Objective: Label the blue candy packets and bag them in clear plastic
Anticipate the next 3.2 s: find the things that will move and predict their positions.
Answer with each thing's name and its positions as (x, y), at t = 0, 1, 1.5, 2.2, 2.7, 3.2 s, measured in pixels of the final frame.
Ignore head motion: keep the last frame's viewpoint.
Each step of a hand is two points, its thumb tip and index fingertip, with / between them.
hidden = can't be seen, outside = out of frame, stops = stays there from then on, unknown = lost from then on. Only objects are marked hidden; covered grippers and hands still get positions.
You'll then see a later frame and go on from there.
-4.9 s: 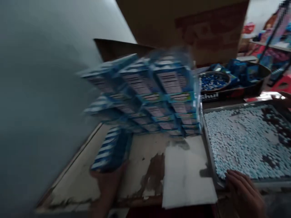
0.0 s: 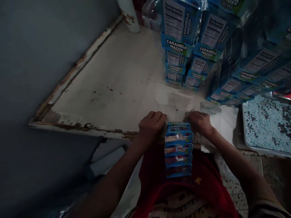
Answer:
clear plastic bag: (175, 104) (170, 105) (167, 101) (168, 98) (163, 98) (165, 103)
left hand: (161, 118)/(164, 121) (162, 130)/(164, 127) (161, 140)/(163, 137) (161, 140)/(164, 138) (159, 146)/(162, 148) (161, 137)/(162, 138)
right hand: (189, 118)/(190, 120) (193, 125)/(191, 125) (196, 134)/(193, 135) (194, 131)/(191, 132) (191, 142)/(189, 141) (194, 133)/(191, 132)

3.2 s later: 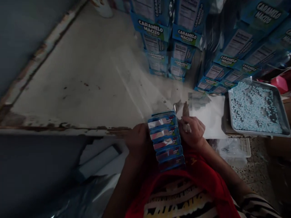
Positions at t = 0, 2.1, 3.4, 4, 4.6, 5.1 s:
blue candy box pack: (165, 140) (169, 130) (168, 116) (169, 114) (167, 111) (168, 114)
clear plastic bag: (148, 94) (169, 125) (167, 114) (168, 113) (167, 112) (167, 115)
left hand: (149, 130)/(150, 131) (176, 164)/(155, 144) (161, 139)/(160, 135) (172, 144)/(151, 124) (165, 140)/(152, 130) (168, 145)/(160, 140)
right hand: (181, 122)/(178, 121) (190, 145)/(190, 149) (183, 135)/(184, 139) (180, 139)/(179, 124) (181, 135)/(178, 131) (184, 140)/(184, 139)

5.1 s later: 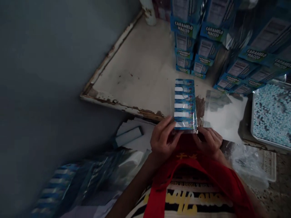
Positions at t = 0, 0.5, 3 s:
blue candy box pack: (185, 105) (185, 104) outside
clear plastic bag: (184, 105) (186, 105) outside
left hand: (180, 132)/(175, 122) (176, 132)/(181, 133) (202, 93)/(198, 90)
right hand: (195, 132)/(195, 130) (200, 133)/(199, 140) (225, 139)/(230, 128)

